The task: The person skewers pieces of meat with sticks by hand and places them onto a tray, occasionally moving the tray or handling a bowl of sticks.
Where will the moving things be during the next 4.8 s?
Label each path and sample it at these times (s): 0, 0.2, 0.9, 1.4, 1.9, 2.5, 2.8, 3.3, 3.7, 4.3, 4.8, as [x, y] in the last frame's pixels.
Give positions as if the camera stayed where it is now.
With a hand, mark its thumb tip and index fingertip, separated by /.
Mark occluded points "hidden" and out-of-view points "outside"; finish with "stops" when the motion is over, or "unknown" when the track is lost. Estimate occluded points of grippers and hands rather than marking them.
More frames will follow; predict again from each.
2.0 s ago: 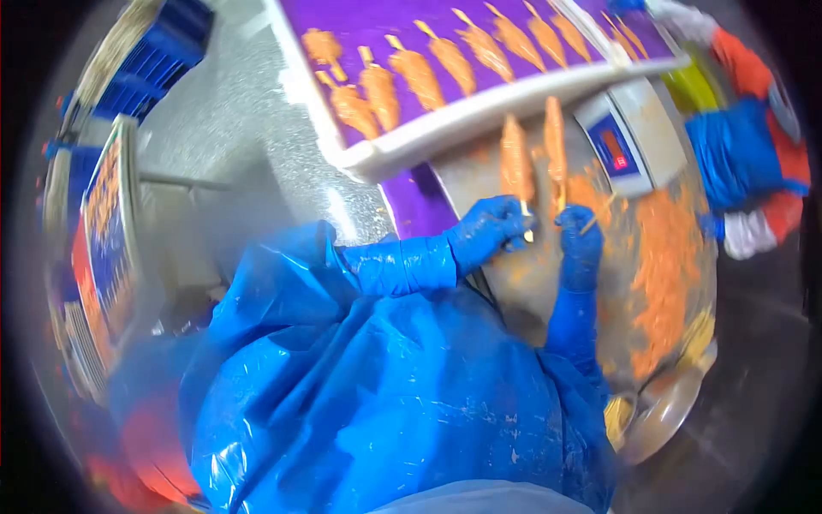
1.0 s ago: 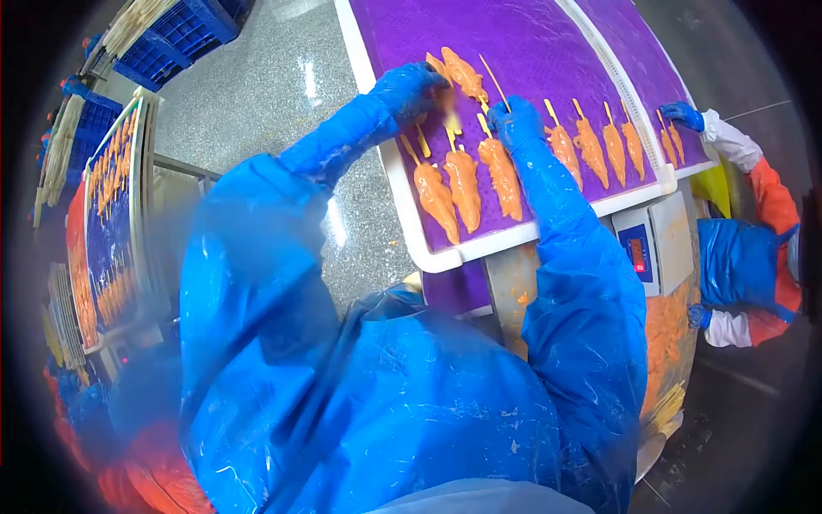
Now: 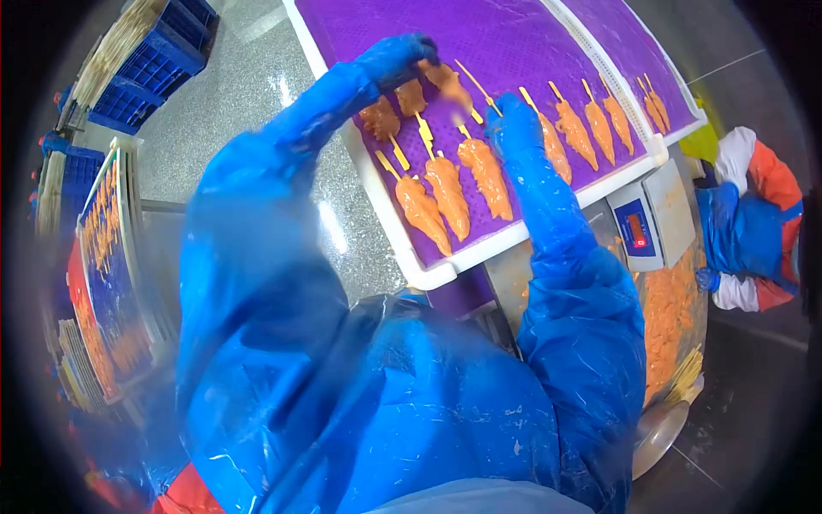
meat skewer: [446, 81] [442, 78] [451, 92] [429, 85] stops
meat skewer: hidden hidden [564, 274] [564, 274] [559, 252] [465, 36] [457, 45] [475, 73] [463, 76] stops
meat skewer: hidden hidden [585, 278] [559, 257] [576, 232] [518, 42] [492, 51] [500, 55] [497, 55] [493, 65] [481, 66]
bamboo stick: [478, 86] [518, 106] [565, 233] [578, 289] [601, 284] [569, 65] [532, 59] [538, 63] [536, 65] [636, 188] [567, 364]
left hand: [414, 65]/[439, 52] [401, 105]/[426, 98] [440, 88]/[468, 80] [521, 288]/[524, 289] [548, 277]/[547, 281] [493, 72]/[493, 74] [484, 75]/[485, 79] [478, 58]/[483, 54] [454, 34]/[464, 16] [479, 66]/[497, 58] [623, 249]/[629, 249]
right hand: [490, 108]/[499, 109] [513, 124]/[510, 128] [604, 292]/[599, 287] [563, 297]/[565, 299] [571, 284]/[572, 280] [542, 81]/[544, 81] [520, 84]/[522, 83] [529, 88]/[535, 89] [524, 90]/[531, 91] [609, 190]/[602, 179] [555, 371]/[555, 369]

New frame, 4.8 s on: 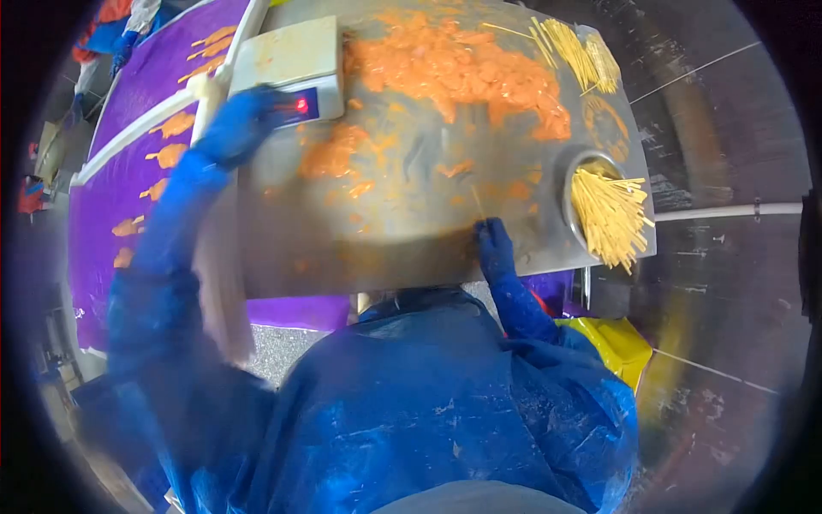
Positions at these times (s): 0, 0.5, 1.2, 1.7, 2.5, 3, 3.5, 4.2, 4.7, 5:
bamboo stick: [479, 206] [510, 224] [508, 228] [519, 218] [460, 226] [474, 216] [494, 210] [477, 189] [449, 220] [449, 219]
pile of marinated meat: [456, 71] [499, 64] [508, 60] [450, 57] [440, 130] stops
strip of marinated meat: hidden hidden hidden hidden [422, 196] [419, 205] [405, 204] [425, 199] [406, 213] [418, 214]
left hand: [281, 118]/[291, 105] [568, 129]/[577, 113] [566, 98]/[571, 86] [481, 87]/[482, 70] [415, 204]/[417, 173] [406, 217]/[414, 194] [368, 202]/[359, 185] [421, 209]/[422, 195] [377, 222]/[392, 199] [412, 221]/[418, 205]
right hand: [480, 227]/[479, 225] [527, 238]/[526, 225] [529, 242]/[525, 230] [533, 232]/[529, 222] [487, 239]/[486, 226] [493, 231]/[495, 224] [511, 228]/[512, 224] [485, 208]/[483, 202] [476, 228]/[473, 221] [477, 226]/[475, 220]

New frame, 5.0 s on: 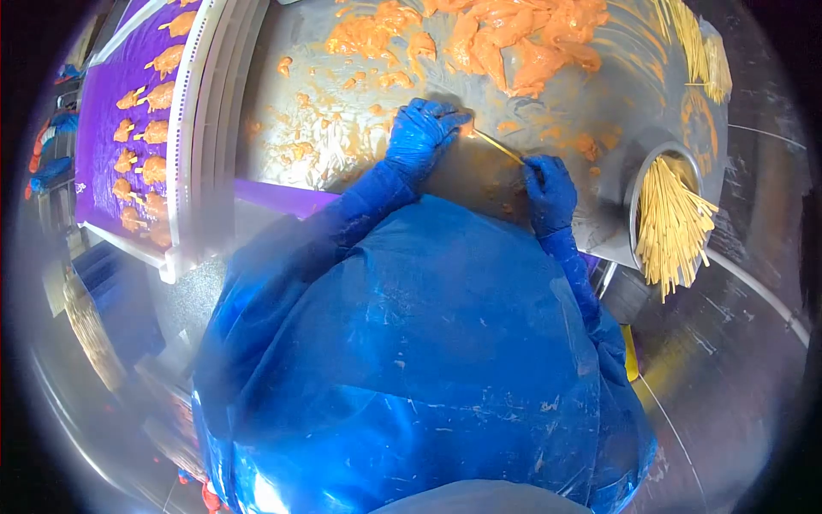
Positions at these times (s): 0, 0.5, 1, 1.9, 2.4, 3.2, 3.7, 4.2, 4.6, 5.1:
bamboo stick: [498, 146] [495, 143] [491, 140] [485, 141] [475, 132] [468, 128] [456, 126] [462, 126] [453, 122] [474, 138]
strip of marinated meat: [462, 127] [466, 126] [466, 130] [461, 128] [459, 125] [451, 122] [448, 121] [444, 119] [444, 118] [459, 129]
left hand: [452, 133]/[465, 117] [456, 132]/[466, 117] [458, 134]/[467, 120] [448, 134]/[455, 120] [450, 129]/[458, 114] [435, 124]/[441, 108] [435, 122]/[436, 105] [421, 112]/[427, 100] [426, 112]/[430, 102] [458, 147]/[467, 102]
right hand: [529, 168]/[530, 160] [524, 165]/[524, 156] [522, 160]/[522, 153] [515, 156]/[515, 151] [499, 145]/[500, 140] [496, 142]/[497, 138] [479, 134]/[479, 129] [494, 146]/[491, 137] [479, 136]/[477, 130] [496, 153]/[496, 154]

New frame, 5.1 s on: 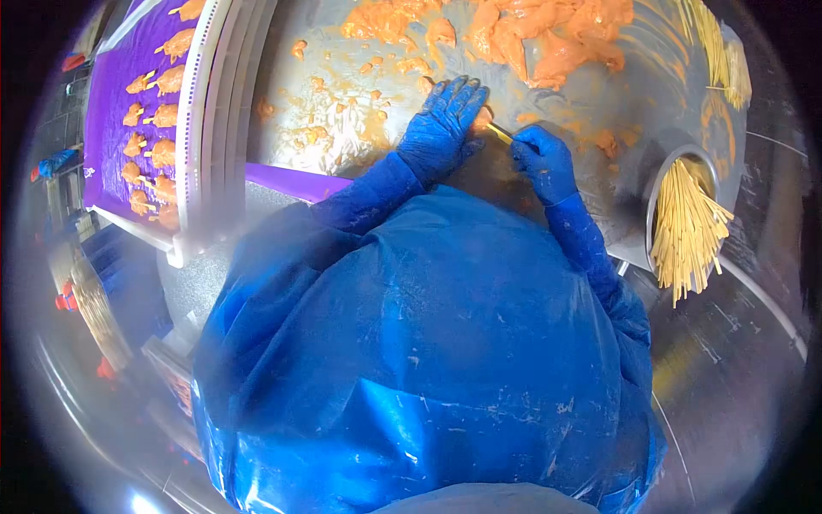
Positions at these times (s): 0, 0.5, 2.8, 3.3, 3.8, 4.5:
bamboo stick: [493, 128] [500, 133] [358, 84] [347, 79] [399, 99] [447, 116]
strip of marinated meat: [478, 118] [445, 95] [342, 82] [336, 78] [398, 94] [443, 109]
left hand: [476, 136]/[487, 91] [494, 152]/[507, 104] [336, 80]/[338, 57] [287, 109]/[291, 93] [351, 61]/[384, 39] [388, 64]/[429, 50]
right hand: [514, 144]/[514, 145] [509, 137]/[510, 138] [497, 156]/[493, 147] [394, 91]/[392, 89] [460, 143]/[450, 133] [502, 166]/[490, 147]

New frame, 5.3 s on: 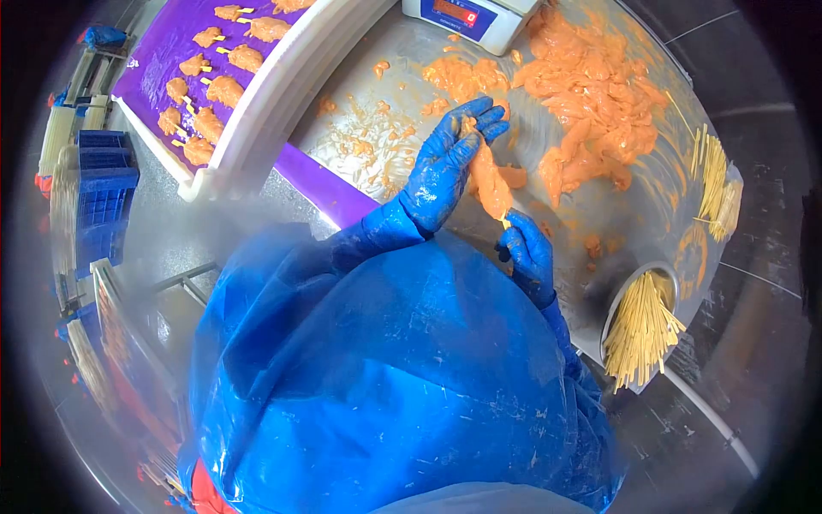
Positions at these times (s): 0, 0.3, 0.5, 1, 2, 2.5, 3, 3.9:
bamboo stick: [491, 184] [484, 184] [474, 173] [408, 118] [416, 115] stops
strip of marinated meat: [488, 177] [481, 176] [472, 167] [405, 113] [400, 107] stops
strip of marinated meat: [511, 177] [511, 177] [511, 177] [514, 177] [519, 175] [511, 183] [492, 175] [509, 209]
left hand: [478, 136]/[483, 101] [473, 134]/[462, 83] [454, 126]/[445, 70] [361, 88]/[342, 43] [499, 179]/[515, 159] [479, 187]/[509, 174] [458, 169]/[474, 154] [488, 199]/[506, 188]
right hand: [509, 233]/[503, 215] [502, 227]/[482, 224] [498, 214]/[473, 219] [457, 142]/[445, 154] [590, 247]/[580, 240] [610, 312]/[611, 307] [637, 315]/[642, 319] [543, 252]/[549, 253]

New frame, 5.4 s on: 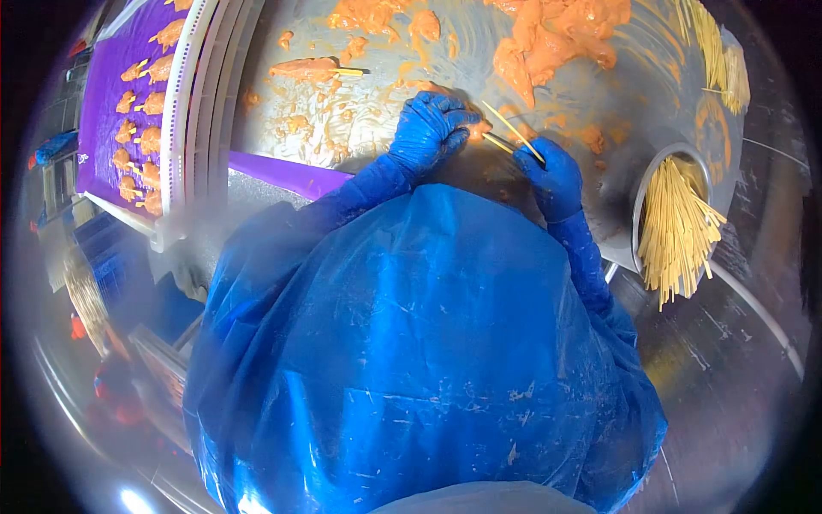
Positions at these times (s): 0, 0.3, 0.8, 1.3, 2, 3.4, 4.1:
strip of marinated meat: [474, 126] [460, 119] [466, 121] [466, 121] [459, 112] [455, 103] [447, 97]
bamboo stick: [498, 143] [498, 138] [492, 135] [485, 130] [479, 123] [477, 119] [474, 117]
bamboo stick: [514, 131] [522, 128] [511, 126] [493, 114] [490, 111] [482, 102] [480, 102]
left hand: [464, 134]/[476, 120] [437, 109]/[443, 94] [453, 123]/[460, 105] [456, 124]/[461, 101] [436, 111]/[446, 94] [432, 99]/[438, 85] [405, 87]/[410, 61]
right hand: [520, 154]/[526, 153] [521, 152]/[525, 152] [515, 148]/[521, 148] [498, 139]/[504, 137] [493, 134]/[501, 130] [492, 128]/[499, 122] [492, 126]/[499, 128]

